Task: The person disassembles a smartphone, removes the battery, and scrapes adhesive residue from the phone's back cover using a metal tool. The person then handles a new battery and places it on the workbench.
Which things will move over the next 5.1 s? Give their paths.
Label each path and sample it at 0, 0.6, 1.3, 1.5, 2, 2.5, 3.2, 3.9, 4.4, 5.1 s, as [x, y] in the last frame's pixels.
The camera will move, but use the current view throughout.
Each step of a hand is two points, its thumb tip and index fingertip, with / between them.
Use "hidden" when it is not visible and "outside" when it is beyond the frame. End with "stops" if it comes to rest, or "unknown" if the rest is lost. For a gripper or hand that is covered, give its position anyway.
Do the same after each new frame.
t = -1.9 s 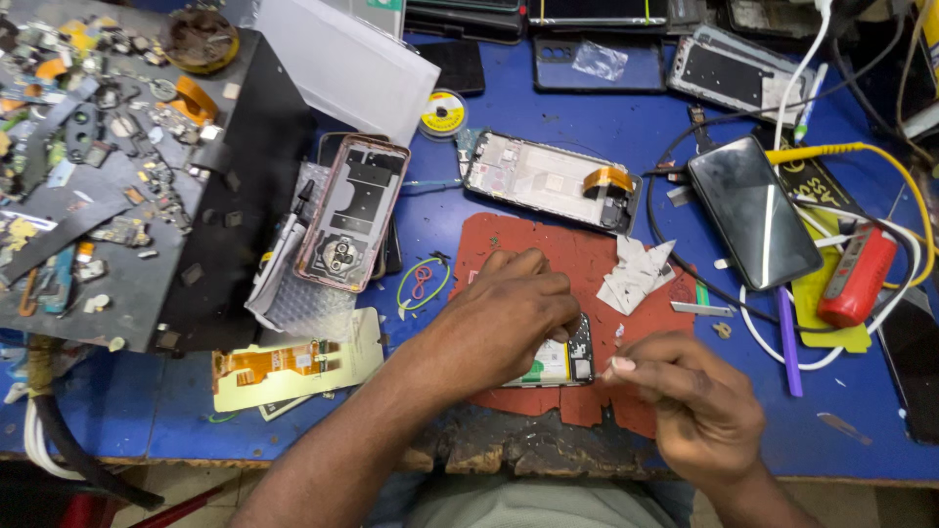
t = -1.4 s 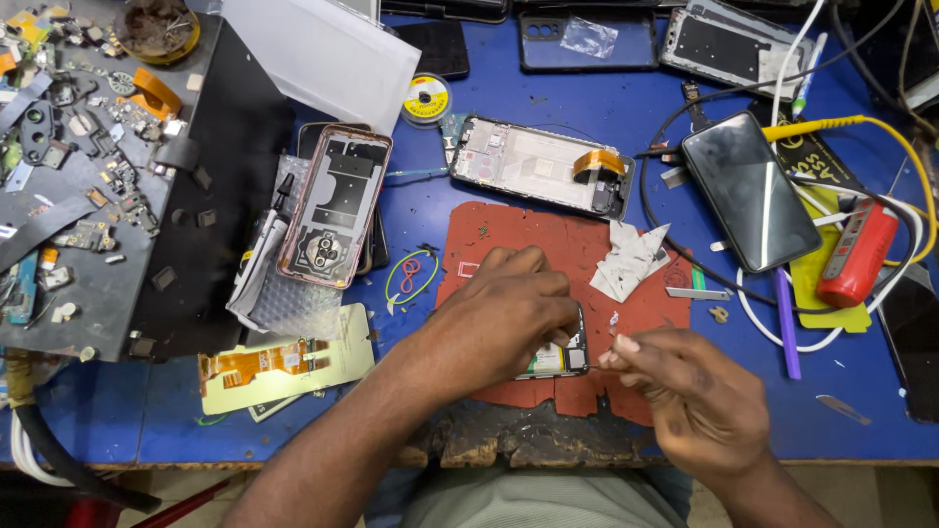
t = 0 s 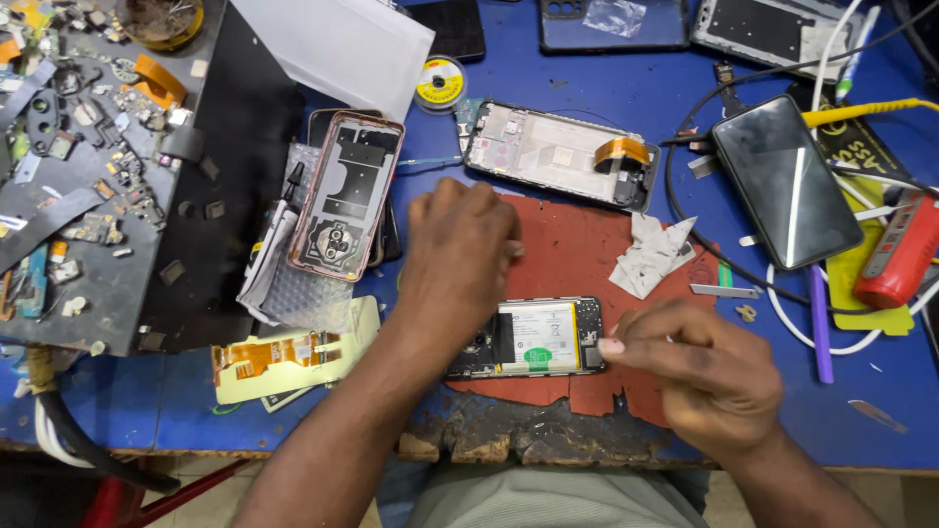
gold precision screwdriver: [622, 356] [627, 341] [630, 344] [633, 340] [642, 323] [631, 329] [622, 323] [626, 317] [626, 326] [642, 302]
left hand: [516, 245]/[512, 241] [510, 226]/[516, 222] [568, 316]/[578, 308] [594, 360]/[607, 336] [550, 283]/[552, 276] [553, 328]/[558, 307] [553, 326]/[561, 305] [553, 325]/[563, 302] [558, 323]/[566, 300] [496, 245]/[514, 232]
right hand: [654, 363]/[614, 343] [656, 342]/[630, 321] [655, 350]/[629, 319] [660, 342]/[665, 308] [647, 318]/[650, 288] [665, 334]/[640, 303] [650, 335]/[613, 313] [631, 315]/[621, 287] [657, 335]/[621, 302] [648, 296]/[641, 267]

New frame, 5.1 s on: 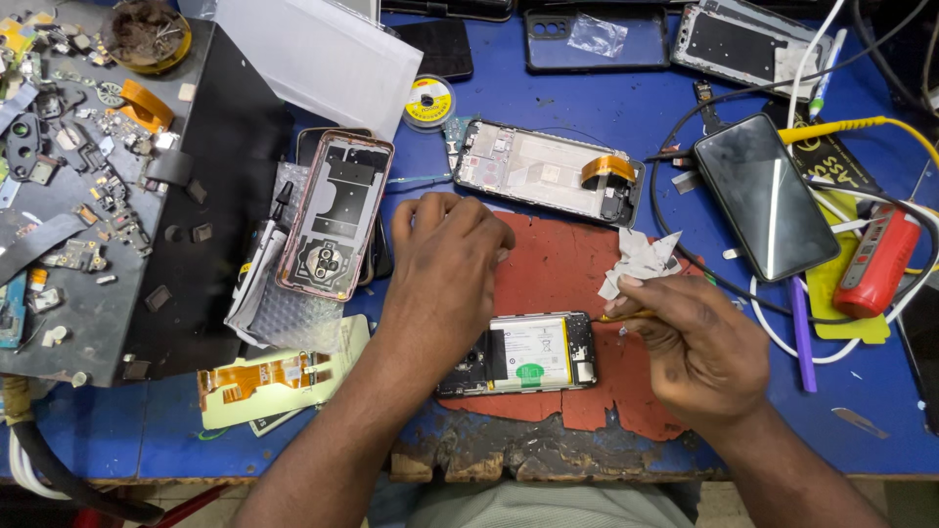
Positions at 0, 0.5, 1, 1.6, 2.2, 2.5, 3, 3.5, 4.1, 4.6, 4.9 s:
gold precision screwdriver: [631, 315] [614, 316] [613, 324] [613, 317] [613, 318] [610, 313] [633, 305] [611, 308] [589, 314] stops
left hand: [486, 260]/[504, 247] [497, 261]/[504, 254] [509, 269]/[513, 261] [546, 331]/[547, 309] [545, 330]/[546, 311] [543, 330]/[545, 316] [556, 308]/[560, 293] [543, 325]/[545, 308] stops
right hand: [637, 309]/[630, 280] [630, 319]/[611, 292] [620, 329]/[593, 316] [624, 315]/[597, 294] [624, 320]/[595, 296] [616, 322]/[602, 281] [624, 307]/[632, 267] [622, 311]/[607, 272] [626, 329]/[561, 298] [612, 313]/[574, 288] [631, 324]/[583, 284]

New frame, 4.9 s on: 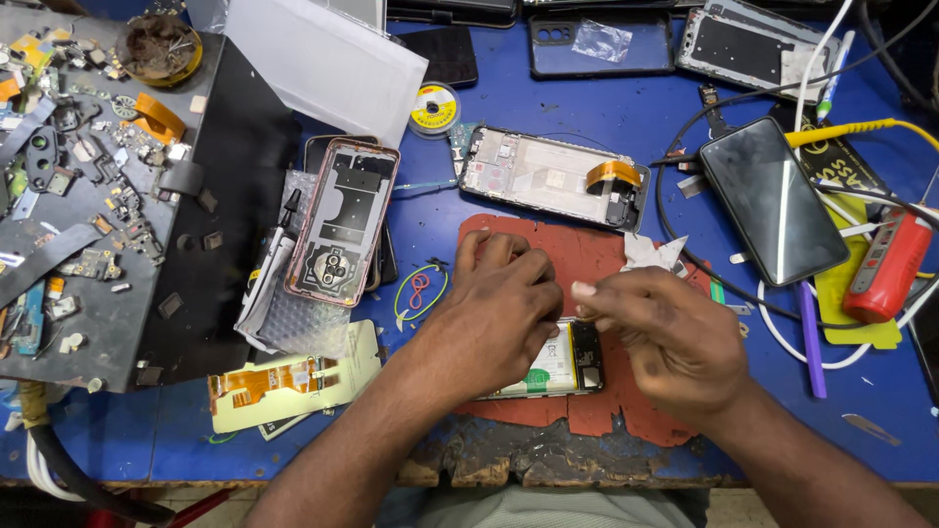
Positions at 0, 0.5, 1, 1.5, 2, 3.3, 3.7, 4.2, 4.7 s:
gold precision screwdriver: [602, 317] [637, 311] [617, 329] [617, 335] [615, 323] [646, 323] [641, 327] [643, 359] [652, 358]
left hand: [548, 330]/[551, 312] [522, 285]/[531, 276] [508, 270]/[517, 260] [523, 288]/[544, 278] [535, 297]/[550, 293] [585, 342]/[592, 318] [497, 263]/[502, 253] [519, 279]/[532, 269] [559, 323]/[566, 310]
right hand: [638, 328]/[588, 288] [638, 310]/[633, 270] [629, 331]/[601, 306] [627, 333]/[598, 318] [629, 326]/[611, 298] [640, 323]/[649, 288] [634, 330]/[643, 297] [634, 362]/[640, 331] [642, 359]/[656, 327]

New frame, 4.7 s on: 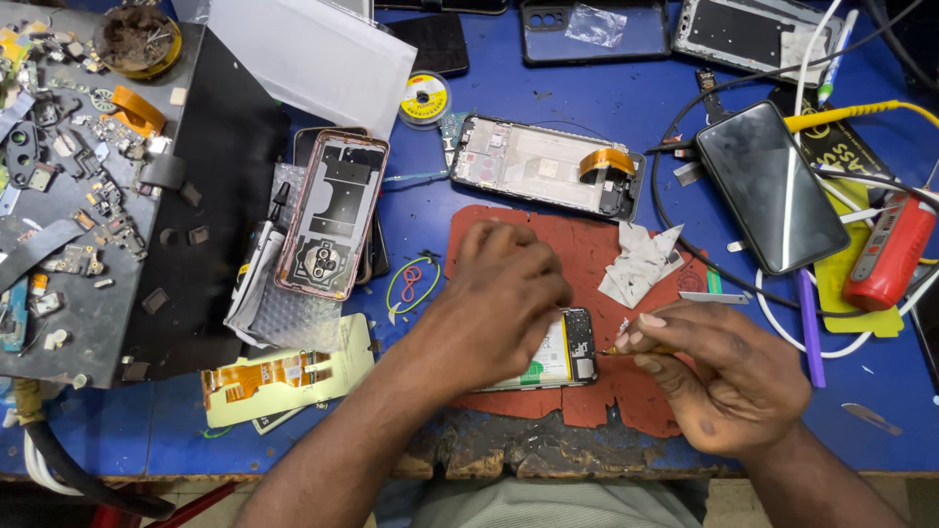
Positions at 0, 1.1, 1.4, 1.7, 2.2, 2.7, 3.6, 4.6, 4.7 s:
gold precision screwdriver: [648, 349] [642, 350] [648, 349] [670, 322] [667, 319] [680, 310] [615, 286] [636, 283] [636, 283]
small black speaker cover module: [581, 346] [581, 346] [581, 346] [581, 346] [585, 352] [571, 297] [562, 261] [555, 252] [555, 252]
left hand: [555, 315]/[562, 301] [560, 355]/[579, 311] [579, 365]/[595, 330] [582, 400]/[578, 301] [582, 396]/[587, 307] [573, 291]/[562, 268] [556, 245]/[554, 220] [554, 399]/[554, 312] [554, 400]/[555, 311]
right hand: [639, 350]/[651, 317] [632, 352]/[636, 319] [636, 351]/[649, 319] [653, 330]/[672, 285] [649, 325]/[670, 283] [667, 312]/[692, 267] [629, 303]/[600, 277] [591, 336]/[584, 307] [596, 338]/[585, 308]

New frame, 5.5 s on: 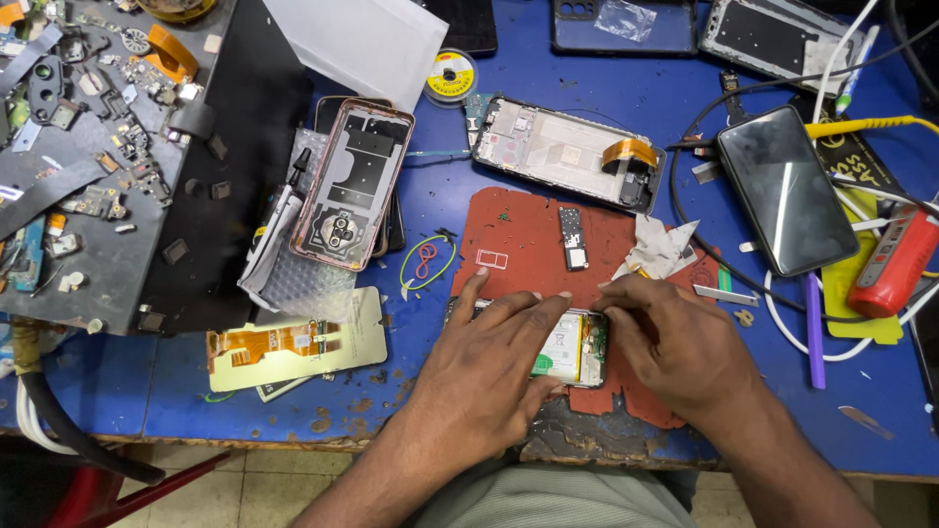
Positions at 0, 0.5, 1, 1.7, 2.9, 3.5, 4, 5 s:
opened smartphone with exposed battery: [540, 345] [536, 345] [538, 323] [550, 307] [571, 317] [611, 336] [615, 334] [607, 324]
left hand: [556, 390]/[561, 301] [552, 390]/[568, 304] [556, 376]/[534, 293] [512, 278]/[550, 257] [547, 336]/[573, 301] [589, 343]/[603, 303] [593, 341]/[606, 309] [610, 367]/[609, 342]
right hand: [608, 315]/[619, 281] [593, 309]/[605, 277] [657, 294]/[675, 282] [599, 322]/[613, 268] [593, 343]/[604, 316] [673, 334]/[663, 322] [683, 333]/[671, 317] [665, 320]/[659, 313]

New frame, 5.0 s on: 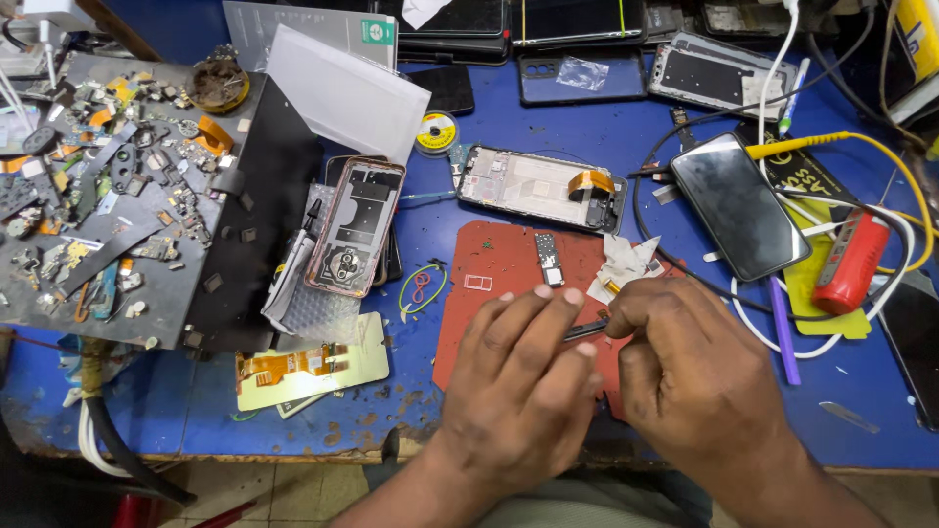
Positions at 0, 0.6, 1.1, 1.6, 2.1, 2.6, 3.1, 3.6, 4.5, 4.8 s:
opened smartphone with exposed battery: [581, 333] [567, 344] [539, 355] [538, 362] [538, 361] [543, 359] [549, 363] [553, 366] stops
yellow and black plastic card: [816, 287] [816, 287] [816, 287] [816, 287] [825, 293] outside [816, 366] [709, 419] [692, 449] [678, 448]
left hand: [590, 373]/[579, 346] [577, 357]/[557, 338] [573, 356]/[521, 336] [581, 353]/[519, 356] [579, 358]/[521, 354] [564, 370]/[527, 347] [523, 369]/[530, 356] [528, 371]/[535, 359] [526, 382]/[533, 369] [528, 380]/[535, 364]
right hand: [639, 328]/[628, 320] [610, 351]/[601, 335] [815, 252]/[811, 232] [901, 282]/[916, 276] [805, 323]/[889, 282] outside [837, 400]/[811, 370] [704, 442]/[710, 403] [611, 408]/[629, 385] [625, 444]/[626, 394]

